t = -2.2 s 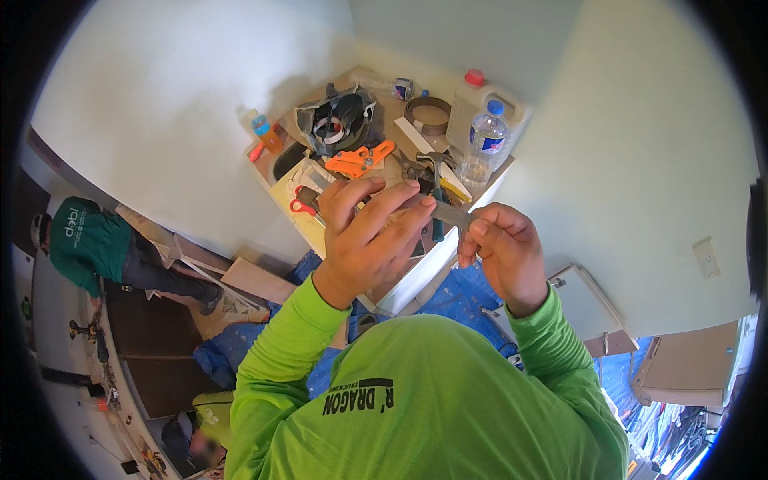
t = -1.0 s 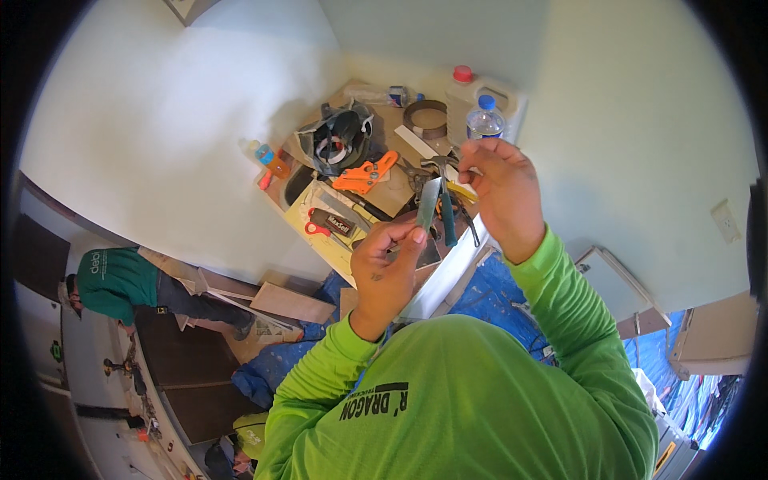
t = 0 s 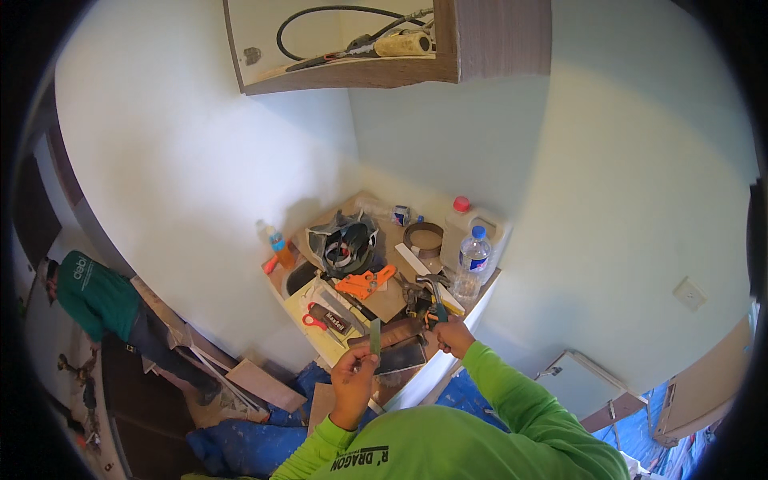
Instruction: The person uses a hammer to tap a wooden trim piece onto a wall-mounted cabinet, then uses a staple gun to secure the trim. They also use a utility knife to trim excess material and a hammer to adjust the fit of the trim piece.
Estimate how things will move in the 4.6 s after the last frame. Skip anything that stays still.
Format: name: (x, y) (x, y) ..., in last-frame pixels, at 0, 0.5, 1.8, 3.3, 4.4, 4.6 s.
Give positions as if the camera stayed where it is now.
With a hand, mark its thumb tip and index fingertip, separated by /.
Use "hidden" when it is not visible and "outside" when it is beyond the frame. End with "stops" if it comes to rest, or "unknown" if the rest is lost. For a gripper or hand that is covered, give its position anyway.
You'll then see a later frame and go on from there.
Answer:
thin metal utility knife blade: (376, 337) (339, 298) (468, 60) (443, 48) (448, 57) (448, 57)
claw hammer with green grip: (437, 302) (453, 304) (471, 351) (457, 362) stops
left hand: (373, 356)/(373, 351) (335, 309)/(333, 306) (417, 31)/(430, 27) (417, 25)/(423, 27) (411, 27)/(424, 31) (411, 28)/(423, 32)
right hand: (430, 326)/(434, 327) (453, 345)/(457, 348) (465, 396)/(473, 382) (448, 387)/(457, 382) stops

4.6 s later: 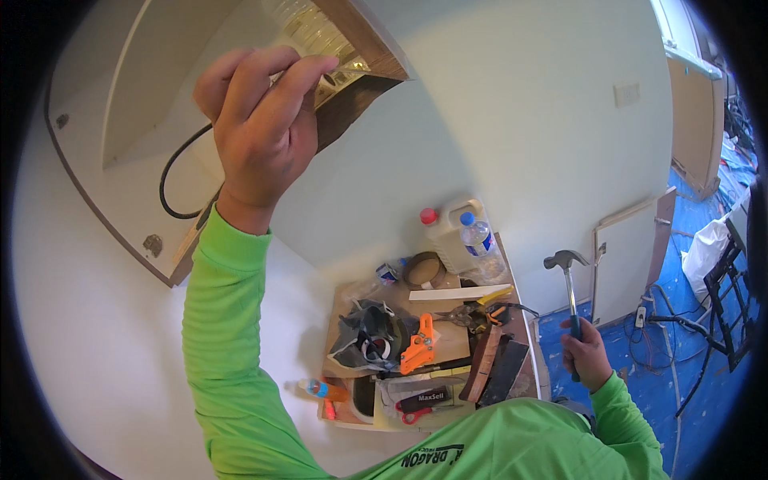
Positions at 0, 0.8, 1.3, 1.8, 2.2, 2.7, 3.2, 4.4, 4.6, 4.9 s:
thin metal utility knife blade: (364, 74) (376, 70) (378, 68) (368, 71) (372, 72) (381, 67) (387, 67) (387, 68) (382, 74) (380, 71)
claw hammer with green grip: (571, 302) (571, 278) (618, 225) (536, 20) outside outside outside outside (592, 16) (642, 144)
left hand: (305, 76)/(329, 63) (319, 75)/(330, 58) (327, 76)/(332, 65) (312, 78)/(334, 58) (318, 80)/(334, 61) (333, 81)/(329, 63) (337, 76)/(329, 60) (332, 81)/(351, 60) (324, 83)/(344, 66) (318, 76)/(338, 62)
right hand: (564, 337)/(563, 328) (570, 314)/(559, 302) (588, 289)/(580, 247) (495, 109)/(487, 69) (435, 91)/(436, 70) (428, 83)/(424, 68) (427, 81)/(423, 70) (426, 82)/(420, 62) (476, 107)/(476, 70) (553, 209)/(555, 179)

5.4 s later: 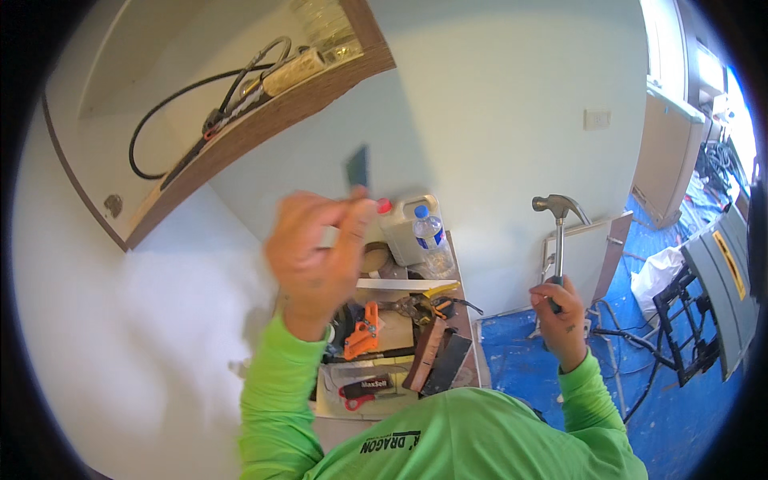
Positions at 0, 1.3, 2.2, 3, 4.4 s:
thin metal utility knife blade: (358, 172) (345, 78) (357, 63) stops
claw hammer with green grip: (559, 252) (571, 204) (554, 284) (544, 280) (538, 278)
left hand: (368, 204)/(357, 208) (298, 91)/(321, 66) (320, 53)/(333, 45) (326, 54)/(340, 47) (311, 57)/(340, 47)
right hand: (536, 298)/(534, 286) (577, 242)/(579, 247) (531, 319)/(533, 329) (520, 315)/(523, 322) (516, 313)/(519, 318)

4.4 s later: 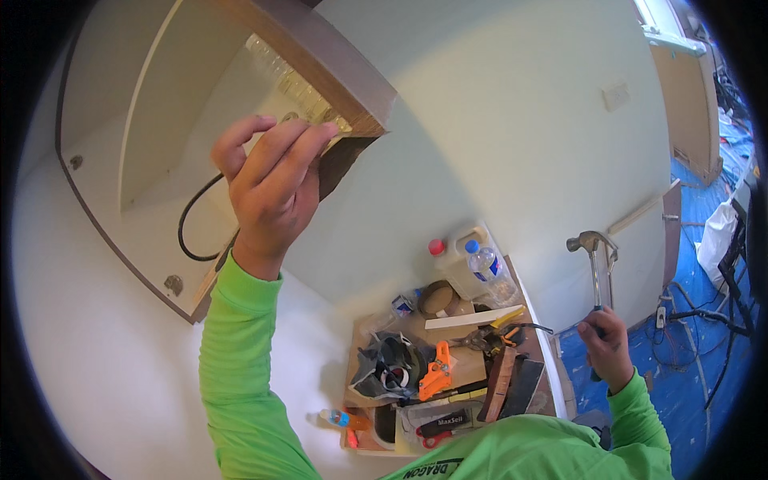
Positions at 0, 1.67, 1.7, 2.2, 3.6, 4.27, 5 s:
thin metal utility knife blade: (358, 136) (367, 126) (368, 126) (365, 129) (371, 125) (360, 136) (360, 133)
claw hammer with green grip: (596, 288) (597, 273) (599, 269) (569, 208) (525, 169) (514, 191) (501, 188)
left hand: (312, 139)/(330, 127) (319, 138)/(340, 124) (319, 138)/(339, 124) (335, 144)/(336, 127) (345, 137)/(338, 131) (308, 139)/(328, 126) (309, 136)/(331, 126)
right hand: (579, 330)/(583, 334) (591, 310)/(602, 271) (592, 307)/(603, 267) (550, 279)/(555, 209) (535, 239)/(534, 166) (533, 248)/(529, 176) (526, 254)/(526, 182)

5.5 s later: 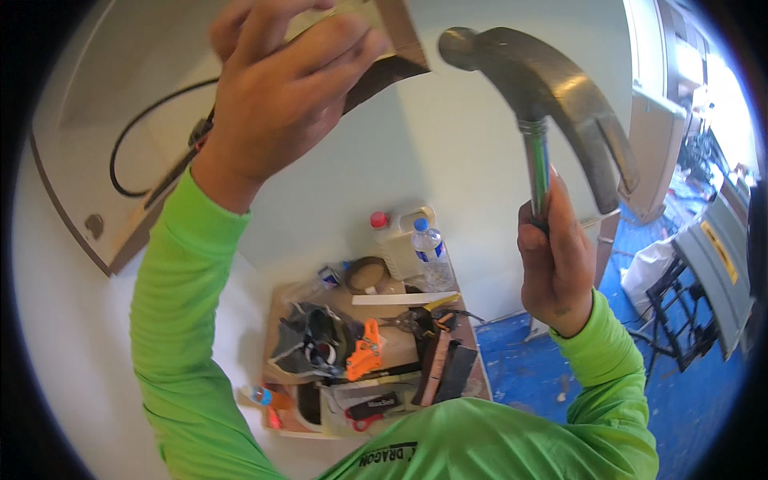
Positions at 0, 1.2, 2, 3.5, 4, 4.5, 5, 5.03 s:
thin metal utility knife blade: (406, 60) (416, 60) (422, 58) (405, 65) (404, 59) (415, 60) (425, 59) (425, 58)
claw hammer with green grip: (538, 162) (595, 147) (592, 148) (545, 175) (524, 155) (551, 136) (579, 136) (579, 135)
left hand: (347, 53)/(376, 42) (378, 54)/(376, 46) (394, 56)/(382, 56) (340, 62)/(372, 47) (354, 61)/(376, 49) (392, 49)/(381, 40) (395, 51)/(390, 47) (398, 54)/(394, 50)
right hand: (525, 229)/(536, 169) (556, 213)/(569, 150) (564, 207)/(575, 144) (540, 229)/(556, 160) (533, 219)/(533, 149) (544, 208)/(546, 141) (557, 207)/(558, 151) (558, 210)/(560, 153)

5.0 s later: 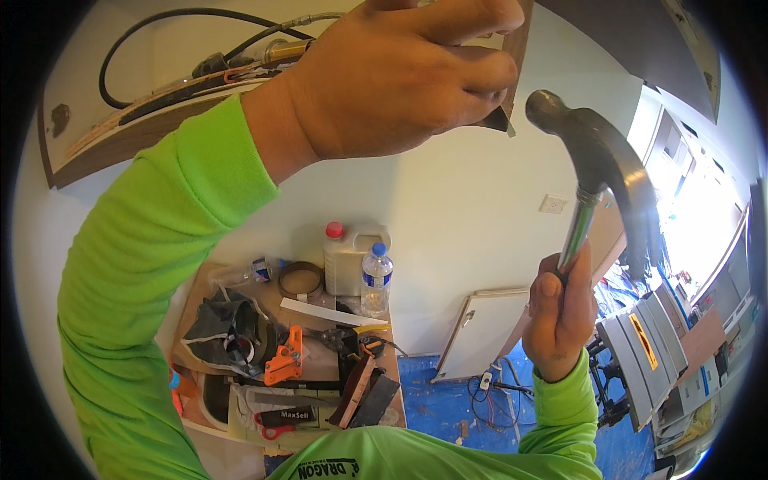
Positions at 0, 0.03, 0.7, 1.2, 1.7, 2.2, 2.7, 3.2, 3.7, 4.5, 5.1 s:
thin metal utility knife blade: (506, 121) (507, 121) (506, 120) (504, 120) (495, 113) (495, 111) (502, 116) (501, 117) (501, 112) (497, 106) (484, 112)
claw hammer with green grip: (580, 228) (581, 228) (574, 222) (556, 213) (555, 213) (542, 203) (567, 214) (555, 207) (547, 213) (537, 217) (543, 258)
left hand: (484, 99)/(483, 94) (485, 103)/(485, 98) (488, 99)/(485, 92) (460, 88)/(481, 88) (450, 78)/(488, 83) (443, 71)/(485, 82) (467, 91)/(480, 86) (463, 91)/(474, 83) (466, 90)/(490, 86) (466, 93)/(486, 87) (438, 75)/(474, 79)
right hand: (541, 277)/(559, 234) (543, 280)/(561, 236) (541, 278)/(559, 228) (542, 274)/(563, 220) (542, 275)/(568, 220) (538, 269)/(560, 212) (541, 272)/(563, 215) (540, 269)/(563, 217) (542, 275)/(561, 224) (530, 273)/(550, 225) (530, 302)/(551, 257)

